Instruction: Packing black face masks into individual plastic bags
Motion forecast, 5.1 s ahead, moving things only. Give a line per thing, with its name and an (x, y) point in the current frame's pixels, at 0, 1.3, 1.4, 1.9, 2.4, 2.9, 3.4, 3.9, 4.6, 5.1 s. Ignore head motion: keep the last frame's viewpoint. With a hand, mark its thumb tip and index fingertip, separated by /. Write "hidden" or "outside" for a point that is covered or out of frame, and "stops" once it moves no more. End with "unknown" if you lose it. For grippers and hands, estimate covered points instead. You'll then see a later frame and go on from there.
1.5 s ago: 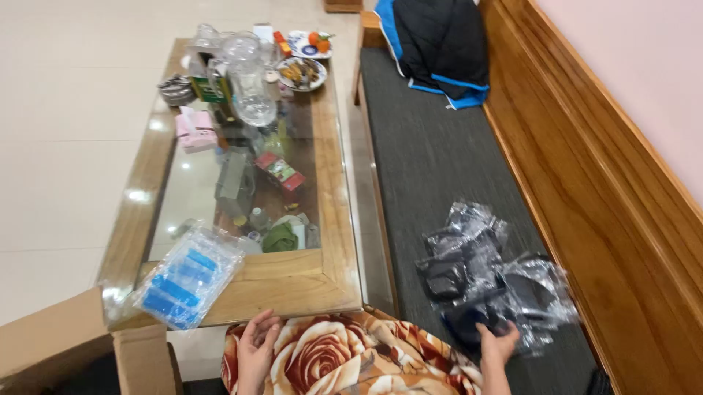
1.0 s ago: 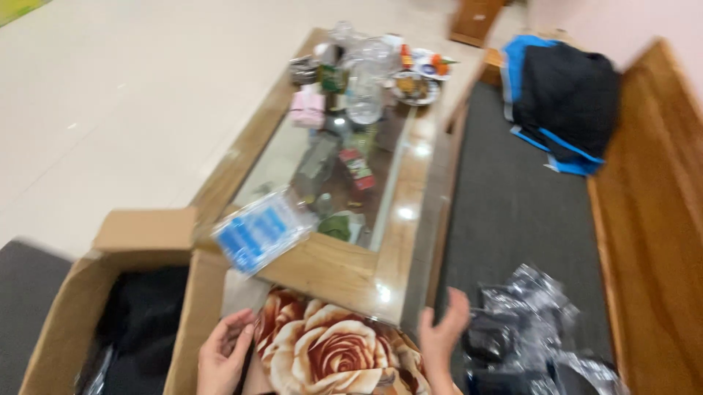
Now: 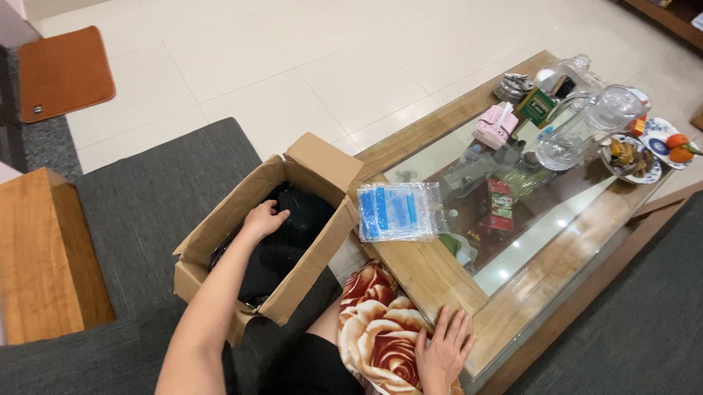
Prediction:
stack of black face masks: (299, 214) (362, 217) (409, 255) (457, 315) (456, 312) (456, 317) (435, 312) (429, 309) (403, 299) (403, 304)
left hand: (286, 213)/(273, 203) (351, 225)/(330, 189) (393, 260)/(398, 225) (447, 328)/(476, 309) (445, 318)/(472, 304) (434, 327)/(470, 301) (431, 330)/(436, 325) (428, 327)/(432, 319) (405, 320)/(406, 309) (405, 324)/(407, 322)
right hand: (422, 332)/(449, 306) (423, 315)/(453, 295) (430, 316)/(472, 293) (459, 331)/(474, 310) (463, 329)/(472, 312) (462, 332)/(472, 320) (448, 340)/(467, 320) (437, 343)/(470, 328) (473, 345)/(471, 340) (471, 351)/(492, 345)

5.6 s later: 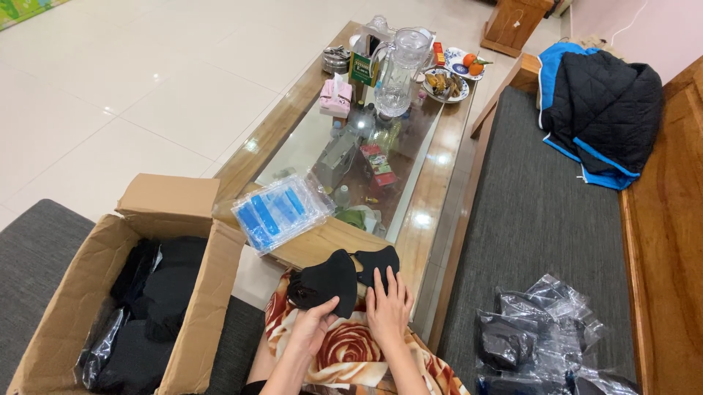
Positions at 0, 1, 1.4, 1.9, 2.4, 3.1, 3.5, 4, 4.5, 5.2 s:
stack of black face masks: (326, 285) (333, 301) (318, 292) (321, 296) (317, 291) (321, 289) (325, 291) (335, 299) (331, 303) (318, 296)
black face mask: hidden hidden (347, 276) (360, 273) (379, 267) stops
left hand: (334, 303)/(337, 296) (345, 314)/(340, 302) (337, 306)/(334, 296) (335, 308)/(333, 301) (326, 308)/(322, 297) (330, 307)/(329, 296) (333, 307)/(329, 295) (342, 319)/(335, 301) (342, 318)/(333, 299) (333, 312)/(331, 299)
right hand: (370, 290)/(378, 271) (356, 284)/(357, 275) (348, 304)/(351, 292) (375, 289)/(375, 289) (391, 284)/(404, 272) (375, 291)/(384, 273) (379, 289)/(385, 274) (362, 288)/(366, 269) (356, 296)/(360, 288) (352, 305)/(353, 295)

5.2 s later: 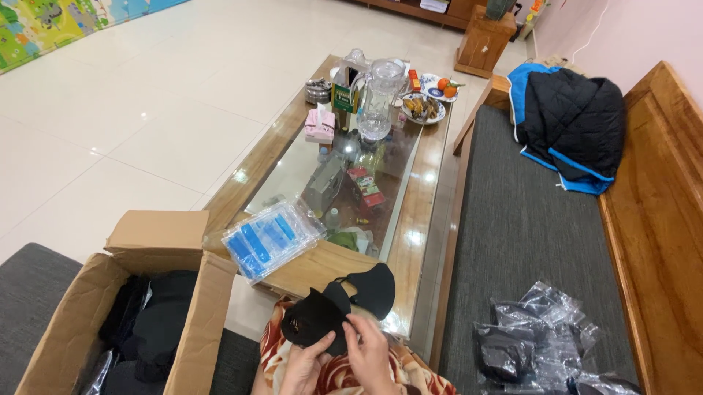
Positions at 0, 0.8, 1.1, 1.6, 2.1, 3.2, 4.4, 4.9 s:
black face mask: (335, 302) (373, 288) (374, 288) (374, 288) (374, 288) (374, 288) hidden hidden
black face mask: hidden hidden hidden hidden hidden (344, 316) (374, 288) (373, 291)
left hand: (329, 338)/(326, 325) (320, 337)/(318, 331) (319, 339)/(318, 327) (326, 340)/(323, 323) (334, 342)/(331, 329) (333, 348)/(326, 330) (321, 345)/(316, 335) (326, 347)/(317, 328)
right hand: (347, 328)/(347, 318) (387, 306)/(394, 298) (376, 309)/(382, 291) (370, 314)/(375, 297) (347, 325)/(363, 294) (344, 336)/(347, 327) (394, 307)/(394, 302) (392, 310)/(402, 297)

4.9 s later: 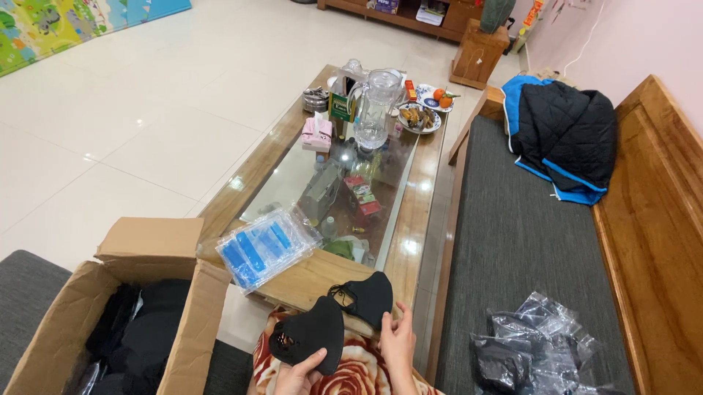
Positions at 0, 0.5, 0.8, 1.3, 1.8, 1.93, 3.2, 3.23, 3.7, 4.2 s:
stack of black face masks: (311, 335) (314, 335) (316, 334) (323, 343) (306, 339) (300, 337) (307, 335) stops
black face mask: hidden hidden hidden hidden (336, 319) (328, 315) (370, 293) stops
left hand: (321, 354)/(313, 335) (325, 354)/(319, 334) (324, 352)/(321, 331) (336, 360)/(327, 336) (324, 349)/(318, 334) (319, 345)/(312, 330) (315, 348)/(310, 332) (315, 349)/(310, 334) (315, 357)/(301, 328) (299, 365)/(314, 347)
right hand: (388, 317)/(398, 304) (346, 329)/(353, 306) (333, 344)/(346, 306) (348, 333)/(350, 320) (334, 343)/(338, 333) (331, 346)/(333, 336) (384, 313)/(397, 299) (380, 312)/(393, 296) (358, 317)/(368, 292) (356, 317)/(367, 293)

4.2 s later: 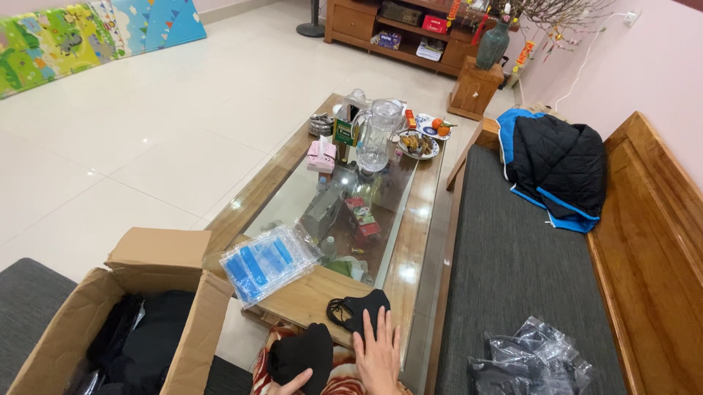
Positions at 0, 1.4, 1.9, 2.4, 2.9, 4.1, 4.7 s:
black face mask: hidden (325, 327) (368, 310) stops
left hand: (295, 384)/(311, 366) (311, 368)/(309, 350) (312, 373)/(309, 363) (310, 371)/(307, 355) (309, 369)/(305, 355) (318, 376)/(297, 331) (308, 372)/(306, 355)
right hand: (354, 334)/(367, 311) (329, 355)/(330, 344) (382, 325)/(383, 320) (382, 326)/(391, 314) (381, 327)/(384, 319) (323, 346)/(324, 335) (323, 362)/(324, 353)

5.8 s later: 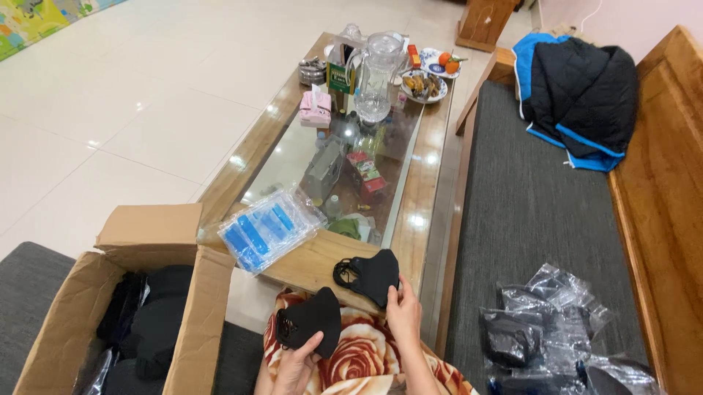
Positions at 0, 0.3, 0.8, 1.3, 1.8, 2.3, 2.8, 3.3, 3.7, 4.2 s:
black face mask: hidden hidden hidden hidden hidden hidden (326, 305) (360, 276) (375, 275) (376, 276)
left hand: (318, 337)/(318, 327) (318, 337)/(315, 322) (316, 334)/(313, 318) (319, 335)/(298, 306) (319, 340)/(295, 306) (320, 342)/(295, 306) (316, 336)/(314, 318) (318, 338)/(318, 326) (318, 339)/(318, 328) (319, 334)/(321, 331)
right hand: (392, 289)/(400, 276) (359, 290)/(367, 264) (351, 298)/(358, 271) (333, 321)/(340, 291) (328, 327)/(335, 290) (325, 322)/(328, 318) (327, 331)/(328, 323) (377, 289)/(376, 289) (392, 285)/(396, 278) (391, 287)/(402, 271)

